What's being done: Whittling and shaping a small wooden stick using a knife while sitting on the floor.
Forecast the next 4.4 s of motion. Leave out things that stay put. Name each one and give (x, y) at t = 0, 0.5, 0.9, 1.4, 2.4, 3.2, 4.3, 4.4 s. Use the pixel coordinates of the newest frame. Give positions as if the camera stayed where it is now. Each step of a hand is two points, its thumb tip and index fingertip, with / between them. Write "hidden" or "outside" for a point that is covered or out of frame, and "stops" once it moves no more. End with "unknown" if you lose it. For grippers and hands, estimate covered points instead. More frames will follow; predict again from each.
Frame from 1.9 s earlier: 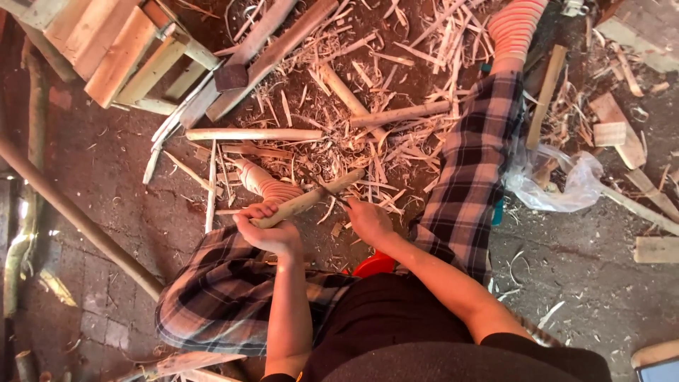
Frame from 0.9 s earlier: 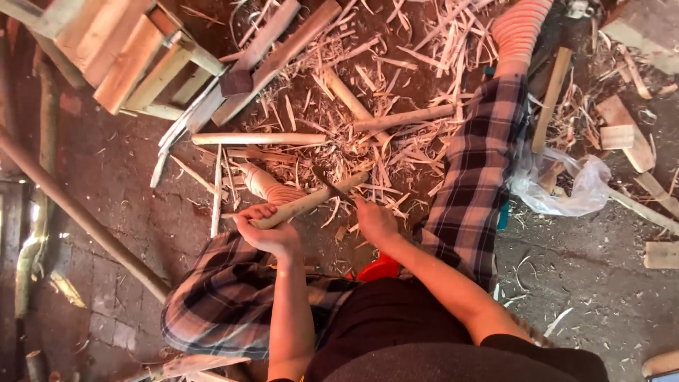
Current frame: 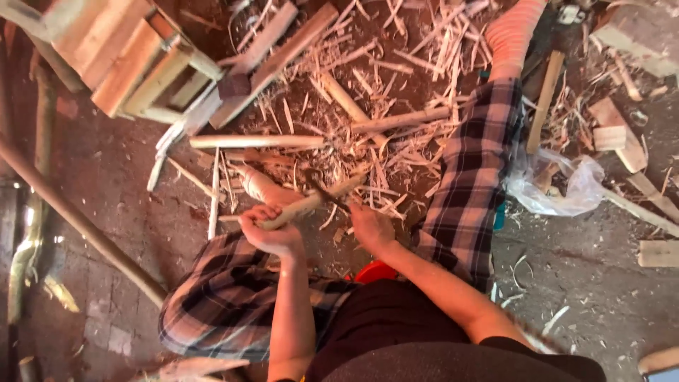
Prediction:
pale peeled wooden stick: (311, 202) (312, 203) (312, 206) (282, 210) (301, 205) (286, 213) (353, 233) (360, 224)
curved sickle knife with wooden handle: (335, 202) (337, 201) (352, 196) (343, 193) (321, 216) (333, 203) (390, 159) (405, 153)
left hand: (243, 215)/(262, 222) (244, 216)/(265, 223) (240, 219)/(260, 227) (187, 237)/(213, 246) (226, 216)/(255, 222) (195, 237)/(221, 247) (294, 273)/(295, 267) (292, 289)/(309, 271)
right hand: (354, 214)/(353, 213) (359, 212)/(355, 210) (369, 210)/(366, 210) (362, 206)/(361, 207) (335, 222)/(344, 232) (342, 214)/(351, 224) (409, 157)/(384, 173) (418, 152)/(398, 167)

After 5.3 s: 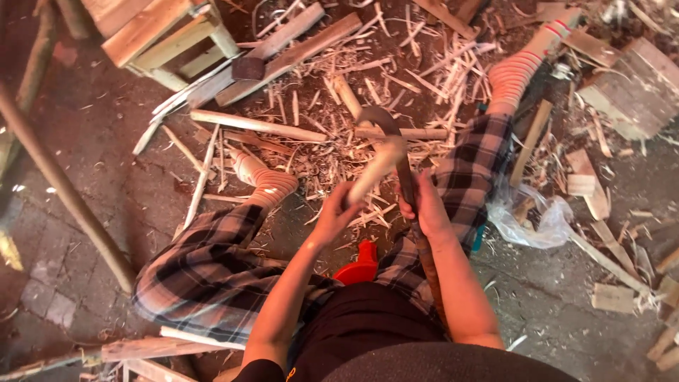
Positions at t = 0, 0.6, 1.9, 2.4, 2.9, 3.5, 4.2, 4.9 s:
pale peeled wooden stick: (372, 175) (295, 176) (287, 185) (288, 181) (291, 185) (291, 186) (307, 192) (311, 194)
curved sickle knife with wooden handle: (406, 183) (374, 195) (316, 201) (318, 189) (318, 192) (330, 192) (319, 213) (325, 207)
left hand: (367, 208)/(363, 187) (289, 169)/(282, 163) (219, 198)/(249, 190) (222, 193)/(243, 189) (226, 197)/(243, 193) (228, 193)/(245, 192) (258, 183)/(271, 191) (260, 194)/(279, 196)
right hand: (425, 167)/(395, 180) (384, 198)/(373, 209) (319, 211)/(322, 211) (323, 208)/(325, 207) (325, 204)/(328, 203) (332, 207)/(335, 204) (333, 224)/(334, 223) (330, 221)/(331, 222)

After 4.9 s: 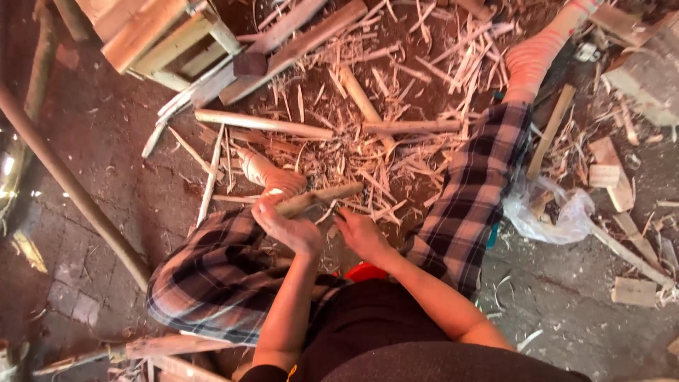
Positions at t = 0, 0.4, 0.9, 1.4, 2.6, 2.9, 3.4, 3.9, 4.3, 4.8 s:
pale peeled wooden stick: (311, 199) (309, 205) (309, 199) (314, 203) (328, 190) (323, 192) (317, 206) (278, 135) (217, 180) (217, 180)
curved sickle knife with wooden handle: (329, 208) (333, 210) (320, 218) (338, 202) (348, 197) (339, 199) (373, 187) (418, 183) (424, 174) (427, 171)
left hand: (258, 202)/(279, 202) (253, 209)/(273, 213) (247, 204)/(267, 208) (250, 207)/(269, 210) (277, 187)/(293, 195) (280, 193)/(298, 192) (346, 209)/(340, 192) (310, 138)/(297, 131) (278, 181)/(267, 169) (377, 146)/(370, 132)
right hand: (334, 222)/(335, 222) (336, 222)/(339, 223) (330, 234)/(334, 231) (347, 220)/(347, 212) (355, 218)/(355, 207) (351, 214)/(353, 212) (379, 200)/(375, 210) (422, 197)/(412, 205) (426, 189)/(414, 194) (425, 184)/(415, 186)

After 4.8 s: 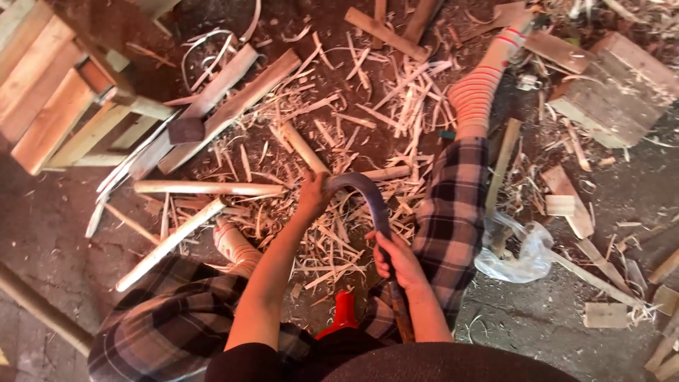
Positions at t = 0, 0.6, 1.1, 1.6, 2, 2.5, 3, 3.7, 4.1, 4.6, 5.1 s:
curved sickle knife with wooden handle: (381, 220) (375, 225) (319, 271) (295, 269) (285, 258) (321, 244) (292, 297) (283, 310) (298, 280) (294, 303) (288, 310)
tan wooden stick: (371, 176) (302, 235) (295, 269) (283, 268) (291, 271) (227, 292) (229, 361) outside outside (259, 352) (253, 357)
left hand: (335, 189)/(326, 176) (293, 240)/(280, 232) (306, 267)/(293, 254) (305, 263)/(291, 251) (307, 270)/(298, 257) (201, 263)/(223, 234) (256, 294)/(272, 263) (259, 326)/(274, 320) (282, 305)/(291, 285) (280, 289)/(296, 283) (275, 281)/(289, 306)
right hand: (379, 233)/(371, 236) (370, 234)/(366, 235) (327, 273)/(316, 280) (303, 264)/(294, 276) (295, 269)/(296, 255) (325, 262)/(321, 250) (292, 318)/(301, 260) (298, 329)/(289, 281) (309, 297)/(306, 259) (305, 324)/(307, 256) (304, 331)/(309, 255)

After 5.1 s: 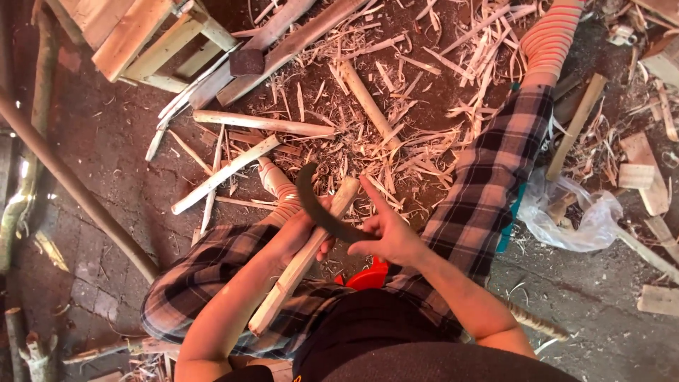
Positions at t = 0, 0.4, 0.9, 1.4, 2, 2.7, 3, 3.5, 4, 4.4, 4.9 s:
curved sickle knife with wooden handle: (335, 227) (373, 179) (376, 179) (351, 198) (347, 187) (346, 189) (346, 183) (351, 190) (356, 193) stops
tan wooden stick: (304, 257) (302, 269) (352, 202) (349, 201) (347, 192) stops
left hand: (326, 198)/(335, 225) (325, 215)/(343, 215) (363, 209)/(362, 190) (361, 208)/(360, 188) (356, 197)/(356, 177) (352, 196)/(354, 173) (352, 196)/(350, 173) (349, 202)/(349, 176) (354, 196)/(347, 178) stops
right hand: (350, 247)/(362, 178) (376, 199)/(374, 172) (382, 188)/(363, 179) (358, 213)/(354, 190) (358, 206)/(351, 185) (358, 208)/(351, 184) (355, 202)/(349, 180) (359, 204)/(354, 181) (362, 200)/(356, 180) (367, 201)/(359, 181) (364, 199)/(354, 177)

